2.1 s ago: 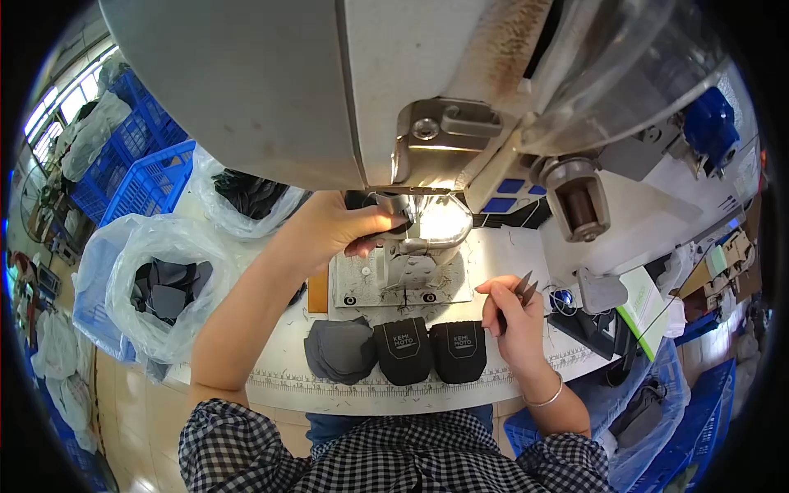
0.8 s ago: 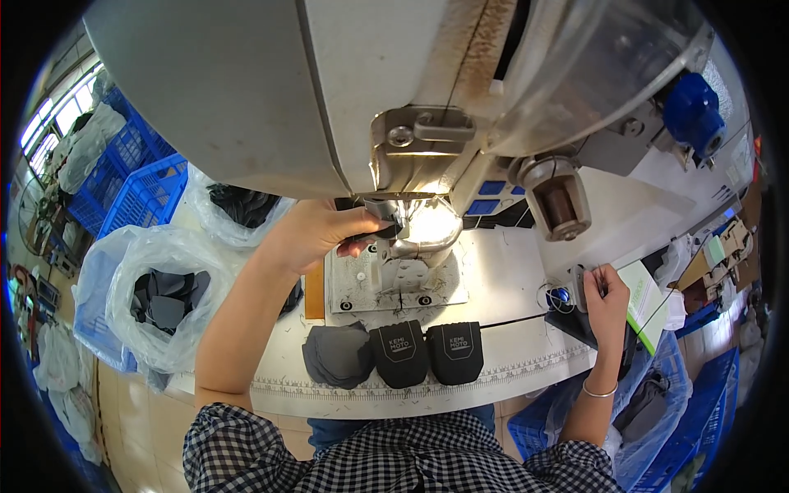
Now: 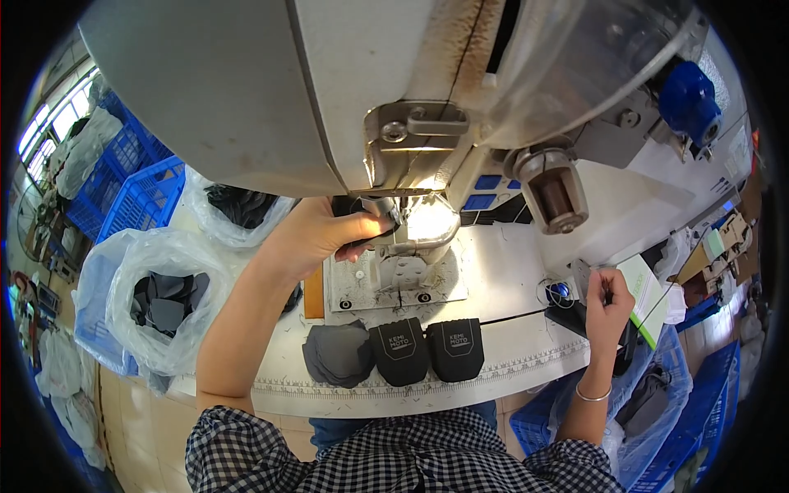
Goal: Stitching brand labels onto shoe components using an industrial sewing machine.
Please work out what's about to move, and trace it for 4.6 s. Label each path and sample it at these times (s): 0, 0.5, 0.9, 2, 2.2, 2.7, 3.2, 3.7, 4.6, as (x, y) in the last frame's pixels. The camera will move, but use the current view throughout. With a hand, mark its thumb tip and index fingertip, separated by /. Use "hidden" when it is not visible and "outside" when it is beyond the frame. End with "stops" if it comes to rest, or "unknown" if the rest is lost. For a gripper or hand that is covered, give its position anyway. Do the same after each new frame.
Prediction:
metal thread snips: (608, 293) (584, 309) (579, 311) (478, 316) (458, 328) (472, 339) (484, 348) (473, 342) (483, 341)
stitched black shoe tongue: (367, 217) (371, 218) (369, 219) (380, 337) (383, 344) (405, 338) (407, 344) (398, 330) hidden
left hand: (381, 223)/(382, 219) (370, 209)/(370, 226) (371, 208)/(374, 223) (359, 322)/(372, 334) (362, 332)/(378, 343) (381, 334)/(397, 333) (398, 354)/(404, 332) (398, 338)/(393, 315) (305, 317)/(315, 302)
right hand: (594, 276)/(599, 285) (567, 291)/(575, 296) (564, 295)/(571, 299) (460, 335)/(474, 299) (440, 340)/(449, 307) (422, 359)/(433, 334) (436, 355)/(437, 338) (429, 354)/(427, 323) (472, 347)/(475, 312)

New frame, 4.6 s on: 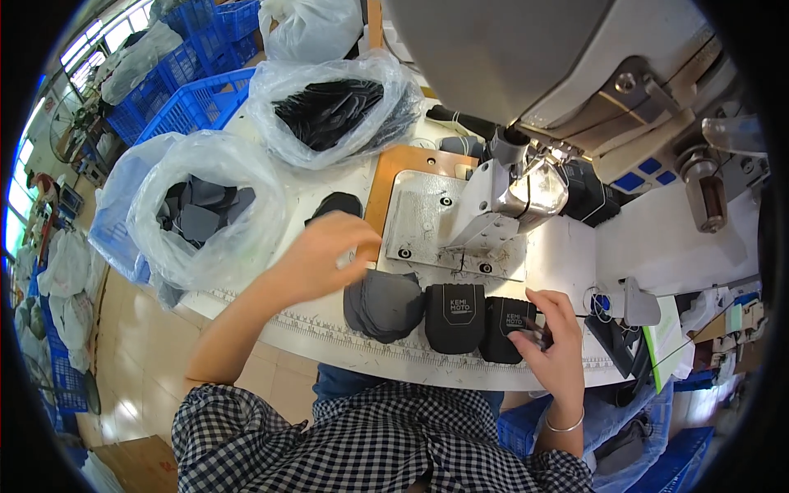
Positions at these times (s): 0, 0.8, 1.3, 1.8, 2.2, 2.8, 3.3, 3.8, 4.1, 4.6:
metal thread snips: (533, 330) (539, 346) (567, 334) (591, 330) (540, 327) (532, 334) (538, 343) (539, 352) (541, 349) (531, 342)
black KEMIMOTO label piece: (507, 328) (512, 328) (539, 320) (550, 321) (482, 333) (489, 312) (486, 320) stops
gray fabric piece: (385, 304) (385, 304) (395, 304) (396, 284) (447, 307) (452, 294) hidden hidden hidden hidden
left hand: (358, 258)/(374, 245) (392, 315)/(394, 279) (391, 309)/(394, 282) (380, 267)/(380, 261) (450, 319)/(466, 306) (465, 314)/(461, 305) (466, 316)/(456, 313) (463, 331)/(455, 325) (460, 329)/(446, 324) (471, 312)/(455, 306)
right hand: (520, 333)/(533, 298) (514, 339)/(541, 301) (542, 322)/(552, 304) (560, 319)/(567, 311) (491, 341)/(508, 334) (482, 331)/(494, 321) (488, 334)/(504, 335) (483, 343)/(505, 345) (484, 342)/(507, 339) (490, 329)/(496, 326)

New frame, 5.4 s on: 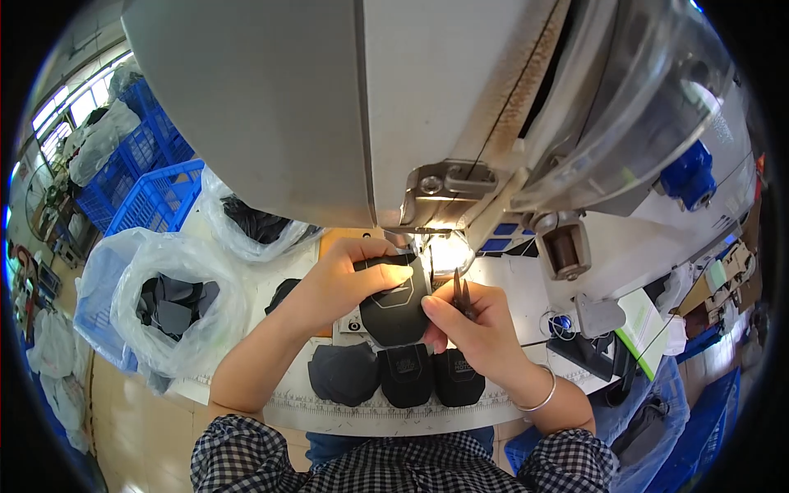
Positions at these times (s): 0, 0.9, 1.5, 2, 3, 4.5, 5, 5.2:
metal thread snips: (462, 299) (459, 299) (460, 295) (461, 292) (459, 294) (595, 314) (603, 314) (602, 315)
black KEMIMOTO label piece: (393, 301) (390, 291) (391, 289) (388, 285) (389, 282) stops
left hand: (406, 268)/(405, 272) (402, 259)/(406, 258) (399, 261)/(407, 251) (402, 260)/(405, 251) (400, 257)/(403, 246) (394, 245)/(402, 232) stops
right hand: (430, 303)/(424, 320) (428, 296)/(419, 318) (428, 293)/(417, 312) (427, 289)/(417, 309) (424, 293)/(417, 308) (582, 294)/(580, 300) (591, 300)/(598, 320) (590, 301)/(599, 320)

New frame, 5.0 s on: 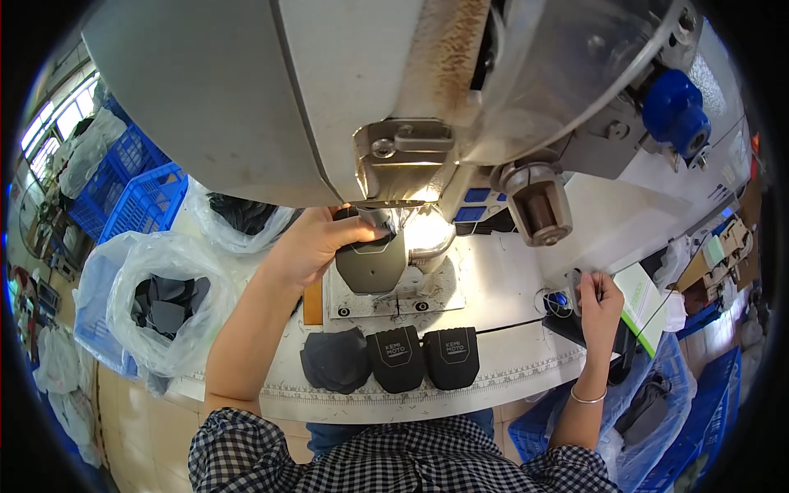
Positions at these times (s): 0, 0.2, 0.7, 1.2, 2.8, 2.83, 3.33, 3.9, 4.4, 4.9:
metal thread snips: (599, 291) (598, 292) (608, 301) (581, 309) (456, 301) (457, 305) (486, 296) stops
black KEMIMOTO label piece: (371, 256) (371, 259) (371, 262) (371, 255) (370, 242) (369, 243) (364, 229) (359, 229) (354, 231) (349, 222)
left hand: (376, 228)/(382, 213) (376, 231)/(383, 216) (376, 236)/(380, 223) (373, 230)/(379, 217) (384, 256)/(386, 249) (383, 255)/(385, 248) (376, 239)/(382, 236) (381, 238)/(382, 235) (382, 245)/(378, 241) (373, 229)/(376, 220)
right hand: (585, 277)/(594, 298) (584, 278)/(595, 298) (596, 279)/(596, 297) (568, 288)/(564, 301) (420, 299)/(410, 307) (425, 302)/(414, 310) (459, 292)/(450, 296) stops

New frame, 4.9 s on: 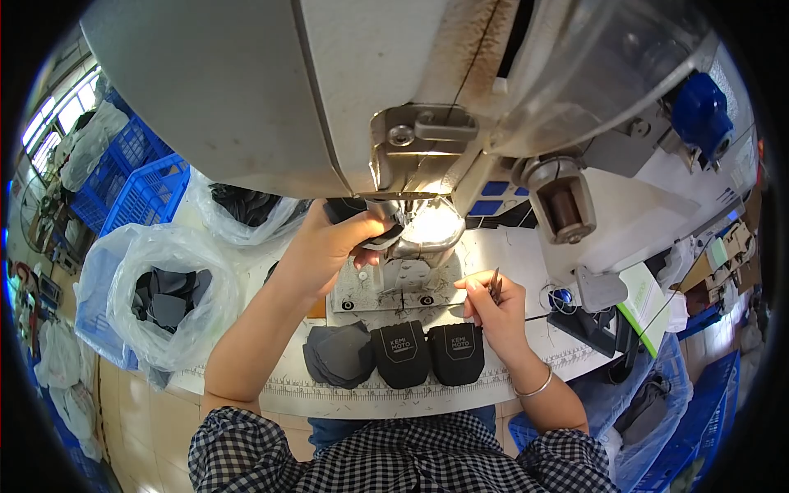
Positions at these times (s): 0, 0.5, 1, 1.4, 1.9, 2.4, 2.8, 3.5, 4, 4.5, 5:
metal thread snips: (494, 289) (494, 289) (493, 290) (493, 289) (494, 290) (500, 291) (440, 275) (498, 293) (496, 285) (490, 287) (484, 291)
black KEMIMOTO label piece: (355, 214) (349, 225) (354, 236) (350, 217) (351, 219) (352, 226) (375, 265) (377, 268) (370, 251) (378, 256) (380, 254)
gray fabric piece: hidden hidden hidden hidden hidden hidden (372, 224) (364, 222) (359, 210) (361, 214) (363, 216)
left hand: (380, 221)/(384, 212) (387, 237)/(384, 225) (387, 246)/(380, 229) (379, 218)/(380, 220) (383, 219)/(381, 221) (371, 232)/(368, 218) (376, 250)/(389, 236) (387, 253)/(392, 235) (382, 227)/(384, 215) (387, 240)/(391, 234) (395, 248)/(391, 246)

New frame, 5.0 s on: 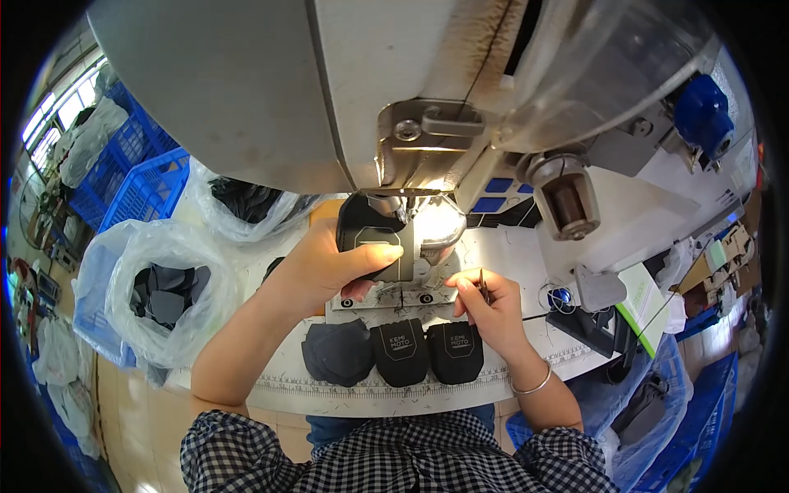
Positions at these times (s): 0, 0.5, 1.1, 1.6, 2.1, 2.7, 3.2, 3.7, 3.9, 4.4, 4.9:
metal thread snips: (483, 290) (483, 289) (484, 289) (570, 306) (610, 295) (618, 303) (598, 315) (591, 315) (588, 317) (533, 313) (455, 318)
black KEMIMOTO label piece: (380, 251) (379, 248) (373, 220) (373, 217) (370, 219) (367, 214) (375, 219) (378, 216) (377, 223) (321, 257) (378, 352)
gray fabric piece: (364, 213) (363, 211) (352, 203) hidden hidden hidden hidden hidden hidden hidden hidden
left hand: (396, 245)/(391, 244) (396, 242)/(392, 236) (383, 213)/(388, 210) (384, 213)/(389, 215) (382, 216)/(387, 214) (384, 226)/(385, 223) (380, 210)/(387, 213) (375, 198)/(385, 202) (383, 202)/(393, 212) (330, 250)/(323, 235) (357, 343)/(369, 342)
right hand: (461, 284)/(449, 287) (460, 285)/(448, 287) (462, 284)/(449, 287) (553, 288)/(546, 283) (598, 281)/(599, 295) (606, 283)/(606, 300) (584, 295)/(583, 307) (574, 297)/(574, 308) (572, 298)/(570, 308) (523, 317)/(530, 304) (444, 335)/(443, 302)

